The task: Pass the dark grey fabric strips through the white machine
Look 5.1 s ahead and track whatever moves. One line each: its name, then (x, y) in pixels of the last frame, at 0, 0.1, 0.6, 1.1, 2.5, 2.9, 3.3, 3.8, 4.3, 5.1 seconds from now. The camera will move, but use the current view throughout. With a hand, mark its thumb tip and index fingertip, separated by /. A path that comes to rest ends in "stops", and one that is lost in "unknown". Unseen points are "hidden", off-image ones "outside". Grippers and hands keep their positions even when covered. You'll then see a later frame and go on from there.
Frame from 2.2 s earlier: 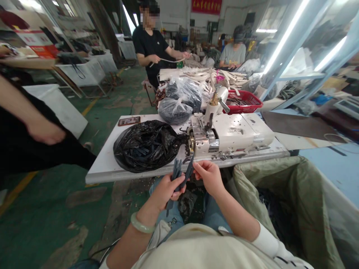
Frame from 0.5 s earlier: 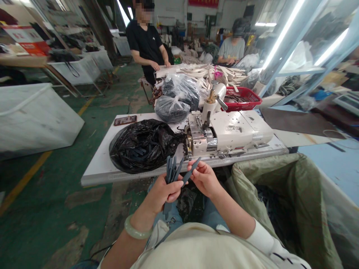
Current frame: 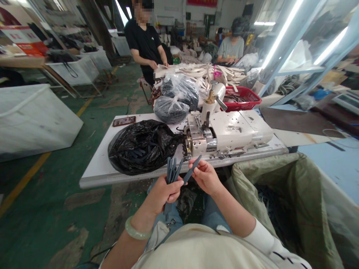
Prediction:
bunch of dark grey fabric strips: (172, 176) (173, 176) (166, 177) (164, 177) (167, 178) (165, 176) (177, 172) (171, 182) (170, 181) (165, 179)
dark grey fabric strip: (192, 170) (192, 169) (203, 138) hidden hidden hidden hidden hidden hidden hidden
dark grey fabric strip: hidden hidden hidden hidden (205, 139) (257, 153) hidden hidden hidden hidden
dark grey fabric strip: hidden hidden hidden hidden hidden hidden hidden (188, 179) (190, 176) (202, 142)
left hand: (184, 182)/(183, 184) (186, 181)/(185, 184) (175, 171)/(179, 173) (175, 173)/(179, 174) (175, 170)/(182, 177) (177, 175)/(181, 179) (186, 169)/(191, 181) (182, 182)/(184, 190) (185, 186)/(185, 184) (176, 177)/(180, 182)
right hand: (195, 170)/(192, 162) (196, 167)/(192, 166) (203, 137)/(205, 143) unknown

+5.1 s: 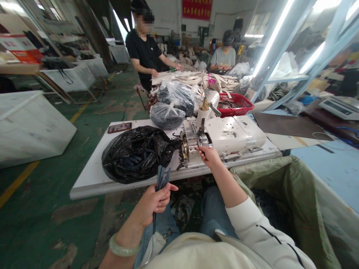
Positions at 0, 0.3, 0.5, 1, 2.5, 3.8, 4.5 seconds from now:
bunch of dark grey fabric strips: (160, 187) (159, 186) (160, 185) (176, 190) (161, 192) (159, 191) (157, 196)
dark grey fabric strip: (199, 148) (206, 149) (243, 158) hidden hidden hidden hidden
dark grey fabric strip: hidden hidden hidden hidden hidden (191, 171) (195, 182)
left hand: (172, 184)/(176, 190) (170, 182)/(175, 182) (170, 182)/(176, 178) (188, 192)/(183, 200) (165, 179)/(175, 185) (170, 185)/(173, 193) (174, 186)/(173, 186)
right hand: (198, 146)/(199, 149) (207, 143)/(207, 146) (245, 156)/(241, 159) (184, 176)/(180, 183) (199, 143)/(200, 148) (200, 164)/(201, 169) (202, 186)/(201, 179)

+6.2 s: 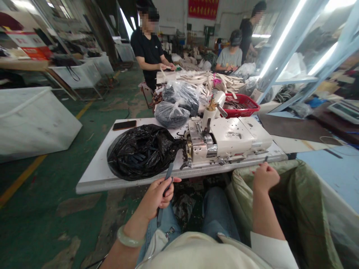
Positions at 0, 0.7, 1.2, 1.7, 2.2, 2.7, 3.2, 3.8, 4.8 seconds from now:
bunch of dark grey fabric strips: (167, 183) (179, 202) (170, 184) (165, 186) (161, 187) (166, 193) (175, 200) (171, 194) (177, 210)
dark grey fabric strip: hidden (190, 189) (190, 182) (197, 175) (206, 145) hidden hidden hidden hidden
dark grey fabric strip: hidden hidden hidden hidden hidden hidden hidden (190, 177) (197, 188)
left hand: (173, 178)/(179, 181) (193, 195)/(196, 199) (184, 179)/(179, 184) (178, 178)/(178, 182) (172, 178)/(174, 183) (167, 170)/(181, 178) (183, 179)/(190, 193) (180, 181)/(181, 188) (195, 199)/(193, 209)
right hand: (263, 163)/(255, 165) (190, 179)/(190, 184) (198, 179)/(199, 185) (196, 170)/(193, 176) (205, 144)/(206, 149) (258, 173)/(267, 176) (184, 181)/(182, 189) (205, 171)/(202, 172) (201, 175)/(200, 178)

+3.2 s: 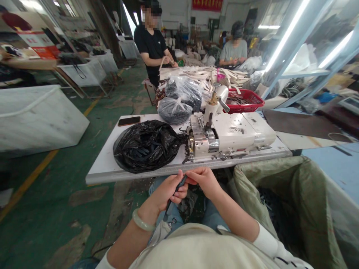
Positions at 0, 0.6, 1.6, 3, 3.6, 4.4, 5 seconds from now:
bunch of dark grey fabric strips: (176, 190) (172, 184) (178, 198) (169, 184) (164, 183) (165, 183) (170, 192)
dark grey fabric strip: hidden (191, 169) (198, 179) (188, 170) (201, 148) (279, 168) hidden
left hand: (184, 170)/(191, 184) (181, 173)/(182, 179) (195, 189)/(194, 198) (182, 176)/(177, 181) (177, 175)/(178, 181) (162, 162)/(180, 173) (175, 164)/(187, 177)
right hand: (185, 173)/(183, 180) (205, 163)/(203, 165) (202, 167)/(201, 170) (194, 160)/(187, 162) (201, 145)/(199, 152) (271, 164)/(276, 167) (186, 169)/(187, 174)

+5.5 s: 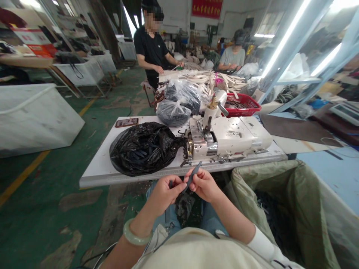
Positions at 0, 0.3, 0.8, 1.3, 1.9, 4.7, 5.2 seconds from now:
dark grey fabric strip: (192, 176) (202, 150) (209, 144) hidden hidden hidden hidden
loose handful of dark grey fabric strips: hidden hidden hidden hidden hidden (144, 133) (132, 118)
left hand: (187, 184)/(181, 190) (181, 179)/(181, 186) (174, 177)/(175, 185) (159, 160)/(180, 164) (179, 179)/(181, 180) (150, 133)/(150, 133) (140, 117)/(137, 121)
right hand: (194, 178)/(188, 177) (202, 150)/(202, 157) (210, 139)/(210, 144) (244, 170)/(244, 174) (178, 186)/(177, 195) unknown

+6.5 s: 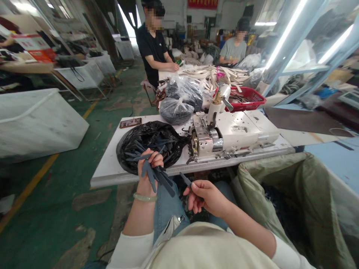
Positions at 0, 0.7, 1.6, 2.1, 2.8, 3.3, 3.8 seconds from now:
loose handful of dark grey fabric strips: (151, 166) (148, 175) (150, 172) (146, 174) (163, 169) (172, 173) (157, 169)
dark grey fabric strip: (189, 184) (204, 175) (212, 157) (213, 138) hidden hidden hidden
dark grey fabric strip: hidden hidden hidden hidden hidden (187, 159) (217, 165)
left hand: (151, 151)/(148, 161) (148, 159)/(144, 169) (151, 157)/(147, 166) (149, 158)/(143, 168) (165, 153)/(160, 162) (176, 155)/(169, 164) (162, 154)/(156, 163)
right hand: (191, 184)/(186, 194) (205, 175)/(205, 173) (216, 167)/(214, 165) (212, 137)/(213, 142) (247, 158)/(251, 156) (198, 151)/(199, 154) (216, 154)/(213, 153)

